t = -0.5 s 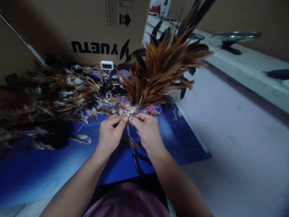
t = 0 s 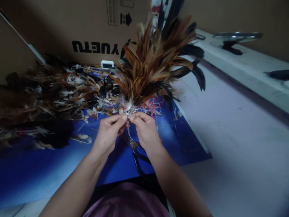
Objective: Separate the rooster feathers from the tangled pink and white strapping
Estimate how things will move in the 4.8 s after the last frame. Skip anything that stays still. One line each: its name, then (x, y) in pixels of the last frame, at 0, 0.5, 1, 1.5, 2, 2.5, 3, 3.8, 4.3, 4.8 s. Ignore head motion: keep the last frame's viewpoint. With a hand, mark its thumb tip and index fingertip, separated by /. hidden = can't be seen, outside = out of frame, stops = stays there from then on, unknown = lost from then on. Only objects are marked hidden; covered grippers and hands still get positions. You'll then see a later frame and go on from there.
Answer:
left hand: (129, 116)/(129, 116) (130, 116)/(131, 116) (128, 116)/(129, 115) (127, 115)/(129, 114) (125, 115)/(125, 112) (122, 115)/(125, 110) (127, 115)/(129, 114) (126, 115)/(127, 113) (124, 115)/(125, 111) (126, 115)/(128, 114)
right hand: (130, 117)/(131, 118) (129, 118)/(131, 120) (128, 117)/(131, 118) (127, 117)/(131, 117) (127, 116)/(126, 117) (124, 115)/(124, 118) (130, 116)/(130, 120) (129, 116)/(129, 118) (127, 115)/(127, 118) (130, 115)/(129, 118)

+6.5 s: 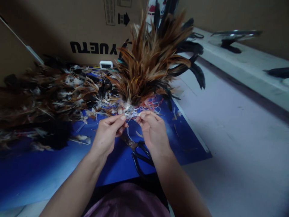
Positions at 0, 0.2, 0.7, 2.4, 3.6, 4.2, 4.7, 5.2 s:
brown and black feather duster: (145, 62) (147, 61) (148, 61) (153, 63) (130, 61) (133, 55) (208, 7) (176, 26)
left hand: (128, 116)/(128, 119) (129, 117)/(128, 121) (129, 117)/(128, 124) (128, 117)/(127, 127) (122, 115)/(117, 111) (124, 115)/(125, 114) (124, 115)/(124, 114) (127, 117)/(126, 116)

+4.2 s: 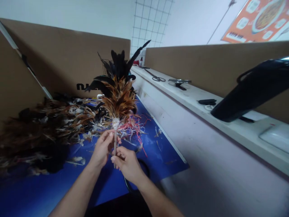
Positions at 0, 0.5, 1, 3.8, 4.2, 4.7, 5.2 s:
brown and black feather duster: (119, 98) (152, 79) (144, 81) (141, 100) stops
left hand: (114, 133)/(115, 133) (115, 134)/(115, 134) (117, 135)/(117, 135) (123, 108)/(121, 108) (123, 110)/(121, 108) (133, 112)/(133, 109) (128, 119)/(130, 116)
right hand: (114, 158)/(113, 158) (146, 128)/(148, 130) (139, 118)/(141, 119) (132, 114)/(132, 115) (133, 115)/(134, 117) (142, 134)/(140, 134) (147, 133)/(145, 128)

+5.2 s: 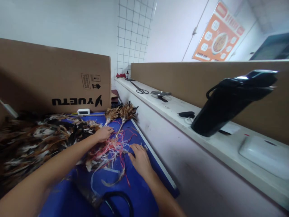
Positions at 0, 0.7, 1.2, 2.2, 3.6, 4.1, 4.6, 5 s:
tangle of pink and white strapping: (110, 151) (104, 156) (96, 146) (96, 147) (92, 142) (87, 144) (95, 136) (87, 142)
left hand: (112, 136)/(114, 132) (98, 162)/(104, 142) (82, 148)/(93, 144) (83, 149)/(94, 143) (96, 165)/(104, 155) (101, 169)/(112, 159) (92, 152)/(99, 144) (95, 177)/(108, 164)
right hand: (131, 154)/(129, 146) (104, 150)/(102, 146) (113, 130)/(116, 126) (110, 118)/(113, 117) (109, 154)/(105, 154) (110, 144)/(105, 139) (132, 152)/(134, 143) (128, 131)/(130, 126)

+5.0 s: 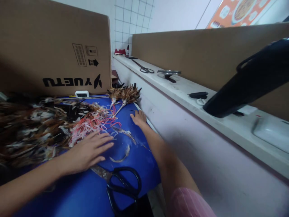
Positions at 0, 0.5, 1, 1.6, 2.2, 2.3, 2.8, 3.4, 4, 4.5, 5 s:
large black-handled scissors: (112, 179) (112, 179) (112, 179) (113, 179) (146, 141) (146, 136) (143, 130) stops
thin curved brown feather: (122, 159) (129, 135) hidden hidden hidden hidden hidden hidden hidden hidden hidden
left hand: (103, 156)/(114, 145) (116, 146)/(124, 140) (79, 142)/(88, 133) outside/(38, 201) (70, 172)/(81, 160) (99, 172)/(108, 157) (112, 140)/(116, 131) (113, 156)/(116, 146) (115, 154)/(115, 155) (123, 155)/(123, 155) (125, 155)/(125, 156)
right hand: (131, 113)/(133, 109) (142, 142)/(145, 132) (104, 147)/(103, 137) (130, 197)/(119, 183) (153, 155)/(155, 145) (153, 148)/(154, 138) (148, 140)/(147, 135) outside outside outside outside

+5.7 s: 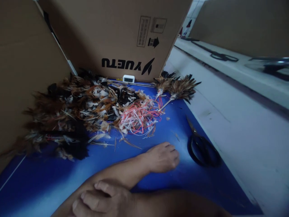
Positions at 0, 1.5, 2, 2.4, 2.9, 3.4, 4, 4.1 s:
left hand: (176, 160)/(173, 160) (159, 145)/(165, 140) (164, 144)/(168, 144) (181, 168)/(187, 170) (162, 153)/(175, 150) (128, 135)/(132, 128) stops
right hand: outside outside/(139, 202) outside/(138, 201) (148, 211)/(143, 206) (156, 202)/(151, 203) (159, 126)/(153, 124) (163, 123)/(160, 124) (165, 123)/(162, 124)

